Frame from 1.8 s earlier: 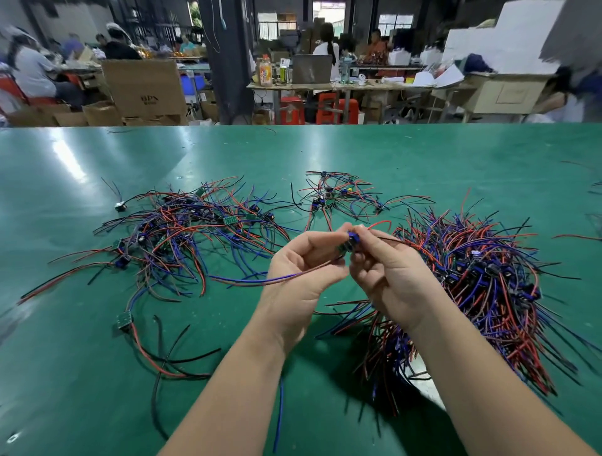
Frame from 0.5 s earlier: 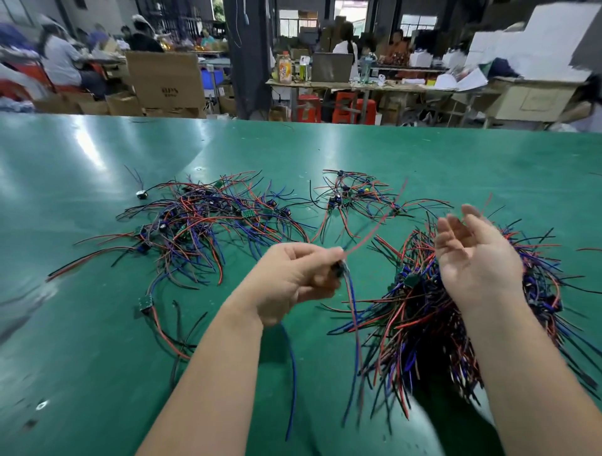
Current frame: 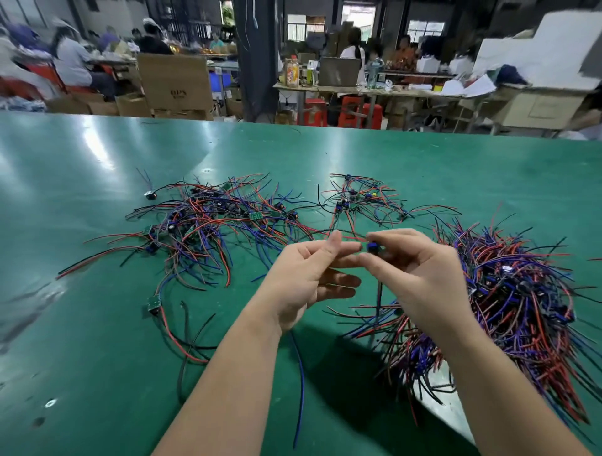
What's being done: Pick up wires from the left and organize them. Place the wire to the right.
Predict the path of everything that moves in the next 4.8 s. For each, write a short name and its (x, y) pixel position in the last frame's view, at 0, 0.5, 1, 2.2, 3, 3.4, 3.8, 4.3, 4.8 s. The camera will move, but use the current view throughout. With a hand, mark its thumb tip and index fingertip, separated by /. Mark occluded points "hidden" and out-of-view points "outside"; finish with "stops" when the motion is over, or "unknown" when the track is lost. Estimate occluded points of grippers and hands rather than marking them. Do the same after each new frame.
single blue wire: (302, 382) (302, 382) (302, 382) (304, 343) hidden hidden hidden hidden hidden
small circuit board with colored wires: hidden hidden (237, 220) (303, 212) (223, 211) (286, 228) (343, 236) (353, 256) (364, 297)
left hand: (345, 236)/(365, 255) (241, 270)/(228, 257) (244, 214)/(248, 212) (278, 231)/(292, 219) (203, 226)/(210, 235) (315, 295)/(301, 315) (356, 271)/(346, 303) (353, 256)/(367, 258) (373, 287)/(371, 289)
right hand: (356, 254)/(362, 234) (429, 240)/(442, 227) (384, 260)/(373, 255) (298, 358)/(288, 349) (336, 253)/(321, 253) (299, 222)/(295, 221) (356, 248)/(352, 238) (368, 257)/(363, 254) (356, 272)/(359, 272)

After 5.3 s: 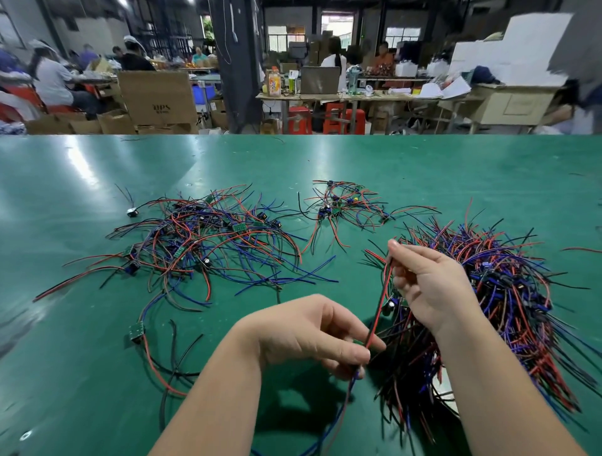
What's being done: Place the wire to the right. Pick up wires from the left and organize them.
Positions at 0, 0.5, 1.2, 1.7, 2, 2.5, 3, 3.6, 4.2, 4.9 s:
small circuit board with colored wires: (361, 360) (320, 247) (352, 308) (342, 331) (333, 284) hidden hidden hidden hidden hidden
small circuit board with colored wires: hidden hidden hidden hidden hidden hidden (218, 276) (255, 218) (356, 271) (351, 307)
left hand: (367, 353)/(386, 346) (319, 253)/(313, 246) (368, 309)/(368, 310) (361, 326)/(358, 326) (336, 268)/(341, 279) (224, 278)/(218, 261) (232, 272)/(214, 280) (266, 230)/(265, 230) (362, 295)/(349, 289) (363, 301)/(359, 303)
right hand: (384, 245)/(390, 250) (344, 288)/(333, 269) (352, 272)/(355, 273) (457, 235)/(449, 229) (326, 299)/(328, 272) (419, 259)/(426, 226) (383, 273)/(376, 252) (350, 276)/(340, 266) (366, 251)/(357, 248) (361, 264)/(357, 269)

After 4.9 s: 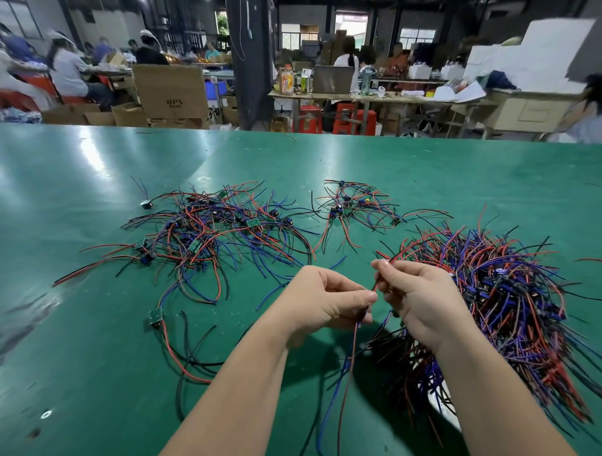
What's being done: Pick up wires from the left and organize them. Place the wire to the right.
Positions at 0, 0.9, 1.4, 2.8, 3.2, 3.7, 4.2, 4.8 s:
small circuit board with colored wires: (363, 307) (339, 257) (396, 274) (357, 284) hidden hidden hidden hidden
small circuit board with colored wires: hidden hidden hidden hidden hidden (219, 244) (319, 233) (366, 287)
left hand: (376, 301)/(372, 303) (331, 248)/(340, 245) (387, 303)/(387, 278) (360, 265)/(363, 288) (242, 262)/(238, 247) (219, 244)/(212, 233) (314, 259)/(335, 246) (380, 293)/(375, 295)
right hand: (374, 265)/(370, 270) (371, 279)/(367, 256) (402, 242)/(387, 248) (345, 298)/(350, 281) (425, 271)/(435, 250) (388, 278)/(384, 263) (360, 271)/(354, 253) (365, 270)/(361, 275)

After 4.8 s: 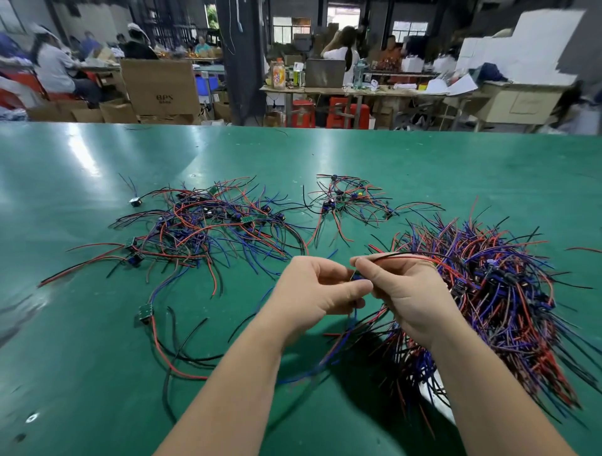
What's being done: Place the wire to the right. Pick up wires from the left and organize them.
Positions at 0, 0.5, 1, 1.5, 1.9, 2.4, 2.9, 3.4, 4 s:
small circuit board with colored wires: (357, 280) (389, 334) (357, 251) (384, 271) (371, 298) (354, 299) (405, 280) hidden hidden
small circuit board with colored wires: hidden hidden hidden hidden hidden hidden (271, 216) (272, 217) (259, 215)
left hand: (371, 286)/(366, 288) (391, 331)/(392, 339) (366, 262)/(349, 260) (374, 291)/(380, 275) (385, 288)/(378, 291) (369, 286)/(356, 288) (330, 249)/(330, 261) (275, 265)/(286, 261) (264, 231)/(285, 244)
right hand: (355, 263)/(352, 268) (454, 218)/(440, 225) (370, 269)/(359, 250) (381, 248)/(377, 255) (367, 268)/(377, 270) (463, 224)/(477, 229) (386, 293)/(396, 266) (298, 240)/(303, 239) (292, 241)/(293, 237)

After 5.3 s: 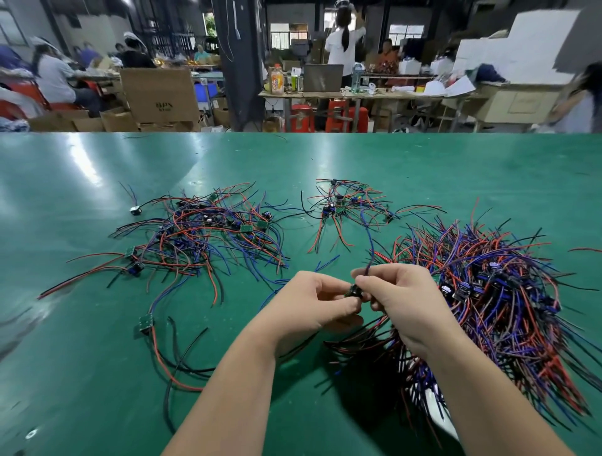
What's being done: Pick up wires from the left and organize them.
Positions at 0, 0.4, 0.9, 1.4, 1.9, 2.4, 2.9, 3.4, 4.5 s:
small circuit board with colored wires: (356, 292) (358, 298) (353, 349) (332, 250) (374, 292) (362, 353) (342, 285) (343, 276) (332, 350)
left hand: (358, 305)/(369, 300) (360, 310)/(366, 311) (345, 362)/(343, 360) (366, 271)/(331, 251) (382, 294)/(370, 302) (372, 357)/(357, 347) (348, 272)/(349, 278) (353, 278)/(350, 277) (338, 354)/(330, 345)
right hand: (355, 279)/(350, 281) (364, 256)/(354, 265) (419, 230)/(401, 237) (348, 264)/(338, 258) (354, 264)/(357, 272) (434, 229)/(437, 218) (319, 298)/(325, 265) (334, 287)/(334, 248) (397, 254)/(404, 217)

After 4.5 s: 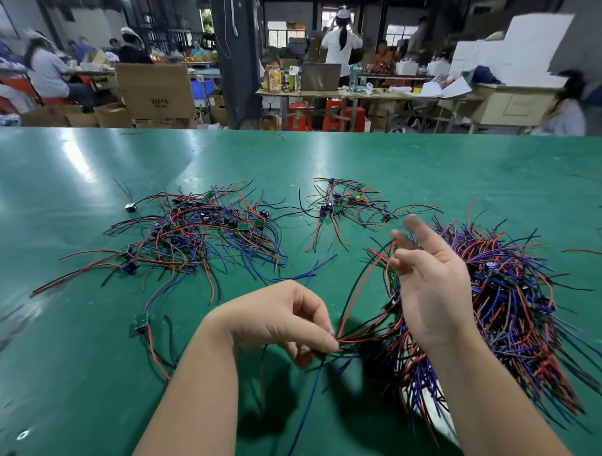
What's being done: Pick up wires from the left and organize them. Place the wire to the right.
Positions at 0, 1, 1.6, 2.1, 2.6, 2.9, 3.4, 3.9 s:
small circuit board with colored wires: (331, 350) (402, 279) (413, 302) (414, 302) (414, 302) hidden hidden hidden
loose blue wire strands: (295, 277) (295, 277) (295, 277) (295, 277) (303, 283) (293, 288) (309, 293) (311, 281)
left hand: (337, 354)/(329, 344) (298, 264)/(302, 270) (294, 269)/(300, 272) (292, 268)/(299, 272) (293, 303)/(301, 273) (281, 284)/(286, 272) (291, 294)/(292, 283) (281, 290)/(285, 268)
right hand: (396, 253)/(403, 217) (400, 286)/(388, 259) (393, 318)/(399, 274) (428, 270)/(416, 259) (430, 271)/(424, 270) (419, 272)/(412, 270) (411, 273)/(405, 272) (400, 278)/(391, 278)

